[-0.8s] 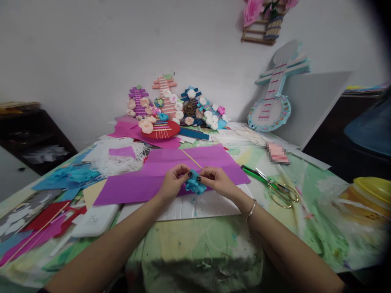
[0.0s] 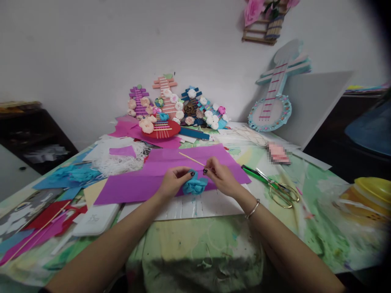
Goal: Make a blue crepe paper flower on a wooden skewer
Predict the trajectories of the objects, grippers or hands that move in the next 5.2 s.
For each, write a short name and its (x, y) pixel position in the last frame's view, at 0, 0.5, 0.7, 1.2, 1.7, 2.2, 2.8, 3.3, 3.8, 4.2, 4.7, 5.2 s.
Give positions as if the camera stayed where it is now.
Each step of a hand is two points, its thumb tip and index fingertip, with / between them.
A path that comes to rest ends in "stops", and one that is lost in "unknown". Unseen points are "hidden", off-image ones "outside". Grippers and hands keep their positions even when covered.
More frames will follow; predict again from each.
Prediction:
blue crepe paper flower: (195, 186) (194, 189) (194, 188) (194, 185) (195, 188) (194, 183) (195, 180) (195, 175) (194, 179) (194, 178) (195, 184) (196, 186)
wooden skewer: (203, 165) (207, 172) (207, 171) (209, 171) (209, 170) (208, 171) stops
left hand: (196, 174)/(194, 172) (196, 177)/(193, 173) (196, 176)/(193, 172) (192, 171)/(192, 175) (194, 175)/(194, 172) (194, 176)/(192, 170) (196, 178)/(194, 174) (193, 178)/(195, 174) (193, 180)/(197, 178) (193, 180)/(195, 179) (194, 180)/(199, 180) (195, 179)/(199, 180)
right hand: (207, 171)/(204, 169) (212, 172)/(206, 174) (211, 171)/(205, 173) (210, 171)/(205, 174) (208, 170)/(203, 172) (204, 172)/(204, 174) (199, 175)/(206, 175) (199, 175)/(205, 174) stops

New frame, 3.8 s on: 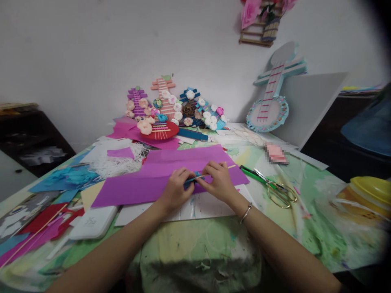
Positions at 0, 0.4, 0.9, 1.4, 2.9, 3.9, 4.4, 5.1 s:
blue crepe paper flower: (192, 180) (192, 179) (194, 185) (195, 187) (195, 184) stops
wooden skewer: (209, 174) (209, 174) (209, 173) (209, 174) (205, 164) (207, 169) stops
left hand: (192, 181)/(195, 179) (191, 181)/(194, 180) (193, 181)/(197, 181) (193, 180)/(198, 181) (195, 177)/(197, 175) (197, 182)/(195, 180) stops
right hand: (197, 179)/(203, 176) (197, 178)/(203, 177) (197, 178)/(204, 177) (197, 179)/(203, 177) (198, 179)/(198, 178) (205, 167)/(205, 168) (205, 169)/(205, 169) (210, 163)/(206, 163)

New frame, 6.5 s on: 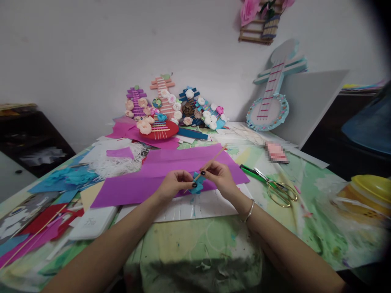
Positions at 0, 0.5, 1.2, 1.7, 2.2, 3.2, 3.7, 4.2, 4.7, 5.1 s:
blue crepe paper flower: (197, 184) (195, 183) (195, 183) (194, 183) (194, 183) (196, 185) (196, 185) (189, 186) stops
wooden skewer: (206, 167) (206, 170) (206, 168) (205, 169) (206, 169) (207, 167) (211, 162) (223, 158) (204, 160) (202, 160)
left hand: (198, 185)/(192, 182) (196, 186)/(187, 179) (195, 187)/(186, 180) (195, 188)/(184, 182) (195, 187)/(183, 182) (197, 181)/(190, 177) (198, 188)/(196, 177) (189, 183)/(194, 171) (190, 178)/(187, 171) (189, 178)/(188, 170)
right hand: (201, 172)/(203, 171) (200, 173)/(202, 171) (200, 173)/(201, 171) (199, 174)/(201, 172) (199, 174)/(200, 172) (202, 170)/(204, 169) (214, 160)/(214, 161) (219, 165)/(215, 160) (195, 179)/(198, 178) (197, 181)/(198, 181)

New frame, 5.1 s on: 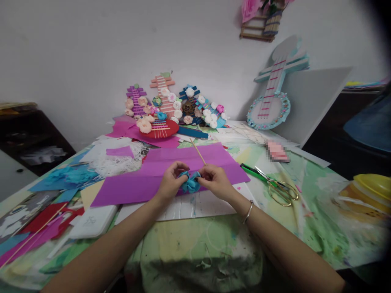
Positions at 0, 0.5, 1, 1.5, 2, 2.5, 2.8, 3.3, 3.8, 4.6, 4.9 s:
wooden skewer: (202, 159) (202, 162) (204, 162) (203, 160) (202, 169) (207, 169) (210, 169) (210, 168) (208, 170) (210, 172) (211, 172)
left hand: (189, 177)/(188, 169) (191, 185)/(197, 175) (191, 181)/(193, 172) (196, 177)/(193, 172) (190, 170)/(190, 169) (189, 171)/(189, 167) (188, 168)/(188, 167) (188, 170)/(188, 168) (190, 174)/(189, 168) (194, 179)/(193, 173) (192, 180)/(195, 173)
right hand: (197, 179)/(198, 180) (198, 180)/(198, 180) (198, 177)/(200, 179) (203, 171)/(197, 170) (207, 172)/(196, 167) (209, 169)/(202, 170) (209, 169)/(202, 169) (208, 169)/(202, 169) (205, 171)/(199, 169) (198, 173)/(204, 179) (198, 175)/(204, 177)

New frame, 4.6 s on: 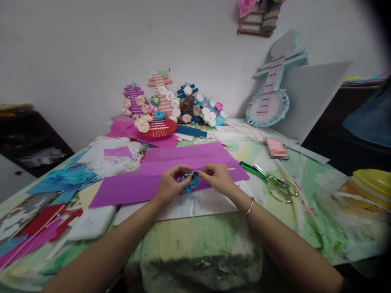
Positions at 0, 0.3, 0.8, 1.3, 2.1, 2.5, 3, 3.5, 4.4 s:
blue crepe paper flower: (189, 182) (191, 181) (190, 180) (192, 181) (190, 182) (190, 183) (193, 183) (191, 180) (193, 175)
left hand: (192, 177)/(192, 172) (191, 178)/(193, 172) (189, 181)/(196, 173) (194, 182)/(197, 176) (194, 183)/(195, 180) (194, 183)/(195, 181) (193, 179)/(195, 179) (193, 182)/(198, 178) (190, 179)/(189, 181)
right hand: (197, 172)/(203, 178) (197, 174)/(203, 175) (197, 173)/(204, 174) (198, 175)/(203, 173) (197, 177)/(202, 174) (197, 178)/(204, 175) (200, 178)/(202, 174) (202, 176)/(203, 174) (205, 173)/(205, 170)

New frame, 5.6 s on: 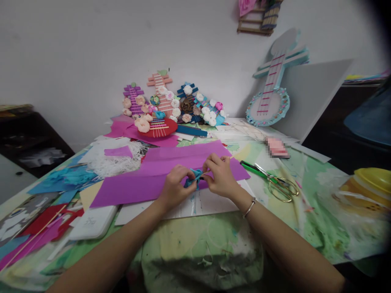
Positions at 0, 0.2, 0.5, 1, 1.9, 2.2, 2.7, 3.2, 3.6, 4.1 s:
wooden skewer: (210, 169) (209, 169) (210, 169) (213, 166) (228, 176) stops
left hand: (195, 180)/(195, 180) (194, 179)/(195, 180) (194, 179)/(195, 180) (191, 178)/(191, 178) (191, 179)/(189, 169) (191, 174)/(191, 164) (191, 178)/(192, 165) (192, 177)/(192, 165) (191, 179)/(193, 168) (186, 175)/(192, 167)
right hand: (206, 176)/(205, 172) (206, 175)/(205, 171) (206, 176)/(205, 172) (205, 169)/(205, 169) (195, 180)/(194, 172) (194, 181)/(192, 176) (197, 179)/(195, 175) (196, 178)/(195, 175) (198, 177)/(200, 176) (199, 176)/(197, 174)

